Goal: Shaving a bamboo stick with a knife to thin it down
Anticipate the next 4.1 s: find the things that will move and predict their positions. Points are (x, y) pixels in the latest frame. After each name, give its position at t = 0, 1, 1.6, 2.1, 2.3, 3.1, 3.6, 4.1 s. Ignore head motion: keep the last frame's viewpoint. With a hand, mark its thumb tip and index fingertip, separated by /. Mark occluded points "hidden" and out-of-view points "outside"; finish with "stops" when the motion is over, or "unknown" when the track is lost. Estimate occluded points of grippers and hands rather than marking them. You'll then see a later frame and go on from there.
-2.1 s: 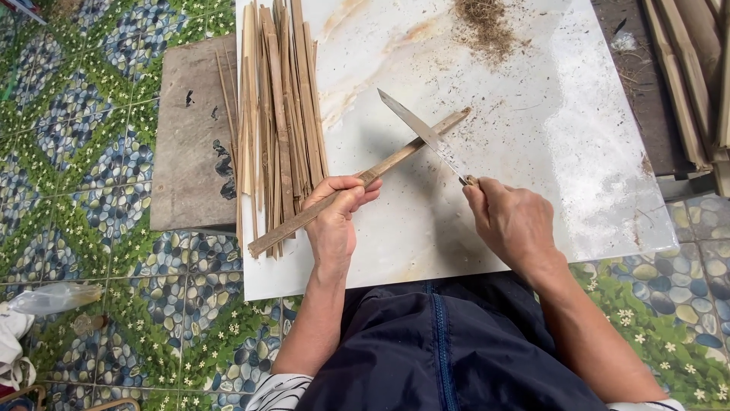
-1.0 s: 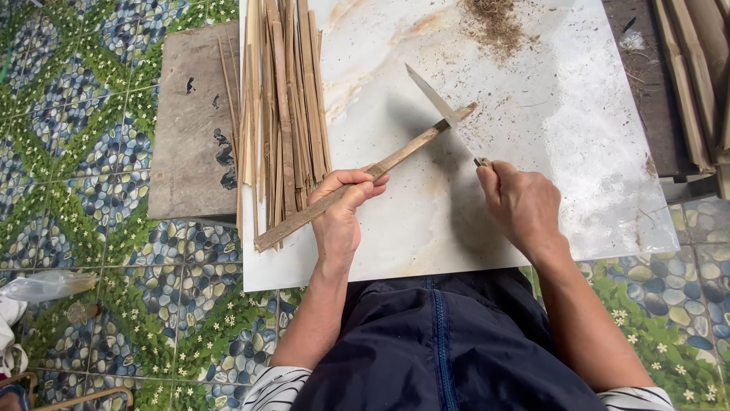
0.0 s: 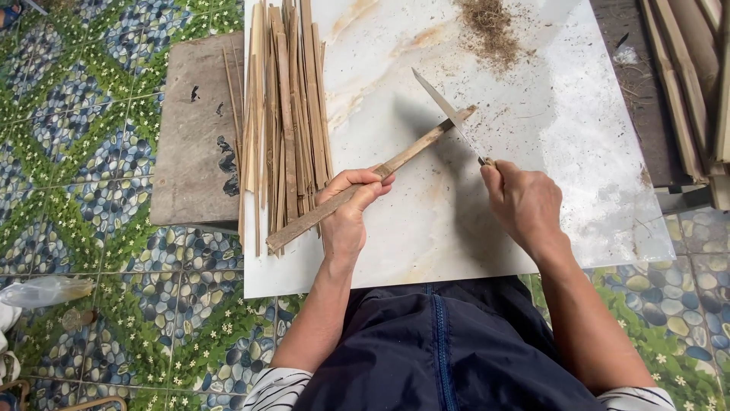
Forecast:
flat bamboo strip: (372, 177) (379, 164) (392, 156) (404, 151) (390, 147) (391, 145) (391, 151) (398, 158)
steel knife: (459, 123) (466, 114) (446, 120) (414, 146) (406, 139) (403, 138) (450, 119) (419, 148)
left hand: (381, 186)/(379, 183) (387, 174)/(383, 168) (396, 167)/(394, 160) (403, 165)/(403, 158) (388, 159)/(387, 153) (395, 156)/(393, 151) (392, 162)/(390, 158) (394, 169)/(393, 166)
right hand: (495, 168)/(497, 181) (499, 157)/(499, 171) (481, 166)/(485, 174) (454, 192)/(457, 196) (443, 182)/(449, 196) (440, 186)/(447, 185) (482, 168)/(486, 171) (455, 197)/(464, 209)

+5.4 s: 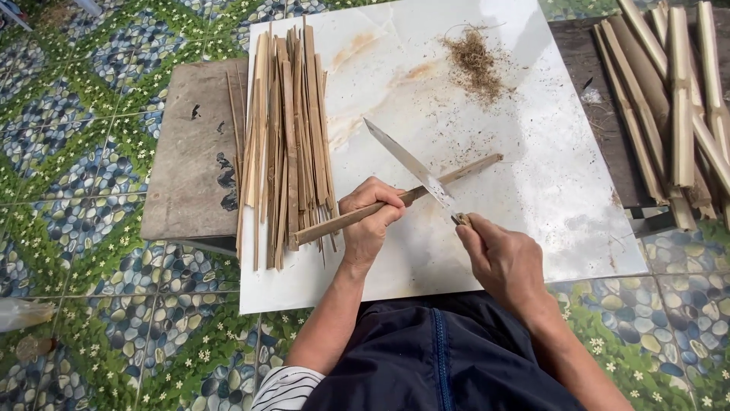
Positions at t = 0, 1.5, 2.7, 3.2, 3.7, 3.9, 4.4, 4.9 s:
steel knife: (427, 179) (489, 160) (477, 164) (469, 163) (502, 160) (455, 169) (479, 177) (420, 183)
right hand: (463, 228)/(466, 219) (516, 206)/(513, 225) (515, 215)/(515, 212) (506, 214)/(506, 212) (530, 204)/(531, 211) (496, 225)/(498, 222) (509, 219)/(505, 214) (460, 237)/(460, 229)

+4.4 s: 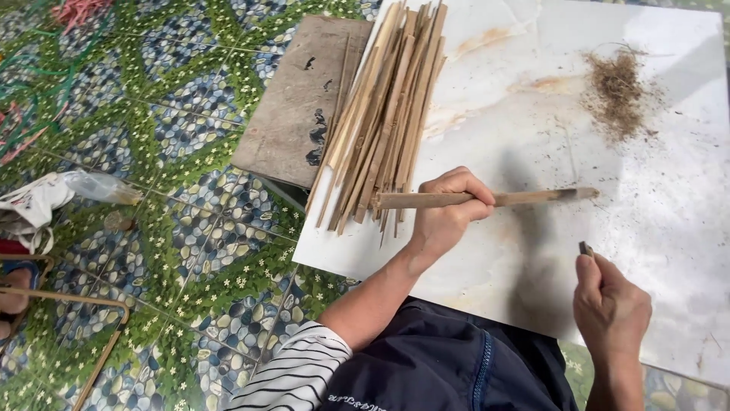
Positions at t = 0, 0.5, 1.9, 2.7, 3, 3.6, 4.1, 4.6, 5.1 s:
flat bamboo strip: (487, 199) (476, 195) (467, 192) (471, 193) (471, 197) (472, 193) (470, 187) stops
steel knife: (574, 205) (508, 191) (529, 186) (516, 192) (540, 190) (575, 184) (530, 182) (565, 181) (555, 181)
left hand: (485, 206)/(491, 210) (478, 203)/(481, 198) (474, 202)/(475, 200) (481, 202)/(477, 202) (483, 204)/(480, 204) (482, 201)/(477, 199) (479, 193)/(475, 191) (478, 191)/(472, 187) (477, 191)/(469, 187)
right hand: (593, 261)/(588, 254) (533, 261)/(534, 252) (552, 251)/(550, 246) (536, 260)/(537, 250) (558, 251)/(555, 247) (587, 242)/(581, 244) (548, 245)/(547, 239) (583, 238)/(573, 242) (569, 240)/(562, 240)

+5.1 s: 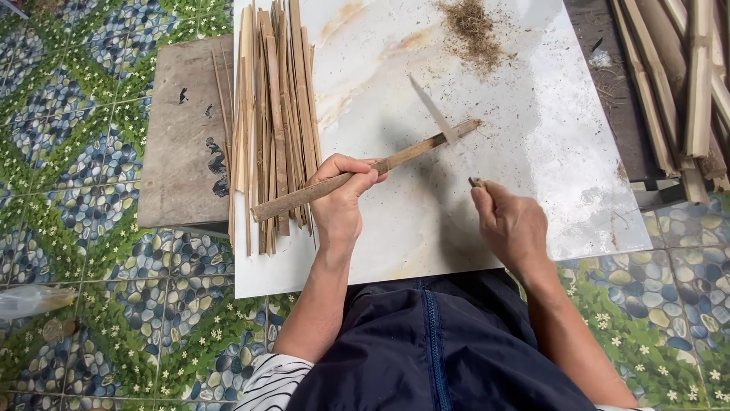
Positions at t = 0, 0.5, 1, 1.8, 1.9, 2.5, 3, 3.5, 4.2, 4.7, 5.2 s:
steel knife: (452, 137) (441, 141) (425, 148) (458, 136) (422, 150) (438, 142) (453, 136) (420, 154) (417, 155) (468, 129) (441, 141)
right hand: (480, 186)/(478, 187) (469, 191)/(471, 191) (463, 202)/(462, 196) (490, 180)/(490, 183) (457, 204)/(459, 196) (470, 191)/(471, 190) (482, 186)/(482, 189) (459, 207)/(458, 198) (459, 206)/(457, 200) (497, 176)/(494, 179) (477, 187)/(476, 191)

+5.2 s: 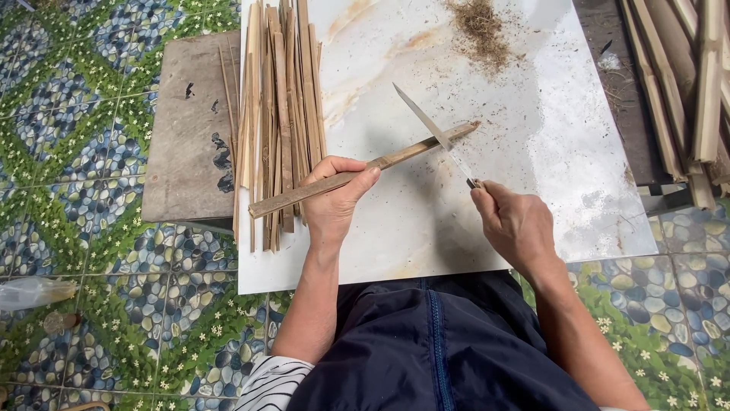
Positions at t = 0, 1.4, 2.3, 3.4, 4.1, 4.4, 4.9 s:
steel knife: (445, 143) (413, 150) (447, 140) (419, 157) (424, 157) (409, 165) (423, 155)
left hand: (381, 171)/(365, 169) (374, 163)/(368, 159) (371, 160)/(373, 158) (360, 155)/(370, 162) (383, 167)/(373, 167) (387, 179)/(376, 170) (384, 178)/(378, 170)
right hand: (481, 189)/(480, 193) (453, 203)/(455, 195) (478, 190)/(478, 192) (452, 211)/(457, 207) (462, 209)/(463, 208) (454, 218)/(452, 213) (470, 200)/(464, 199)

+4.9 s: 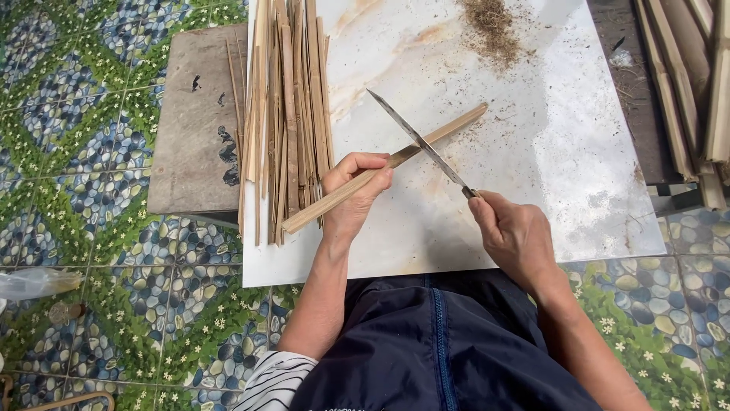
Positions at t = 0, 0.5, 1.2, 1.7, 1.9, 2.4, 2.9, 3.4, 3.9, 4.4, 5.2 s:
flat bamboo strip: (386, 167) (386, 170) (379, 174) (372, 171) stops
steel knife: (431, 151) (411, 165) (444, 149) (482, 131) (428, 153) (479, 131) (417, 160) (474, 133) (432, 149) (445, 136) (437, 146)
left hand: (392, 173)/(385, 165) (394, 176)/(387, 168) (389, 177)/(382, 169) (383, 174)/(376, 167) (386, 173)/(378, 167) (383, 169)/(376, 165) (380, 162)/(378, 165) (382, 163)/(378, 164) (382, 160)/(380, 164) (373, 158)/(374, 165) (376, 161)/(374, 164)
right hand: (479, 198)/(472, 196) (455, 220)/(457, 211) (477, 201)/(481, 197) (509, 180)/(506, 191) (466, 202)/(469, 209) (507, 181)/(506, 191) (458, 216)/(459, 206) (496, 187)/(495, 185) (466, 204)/(466, 200) (477, 190)/(480, 190) (472, 191)/(478, 203)

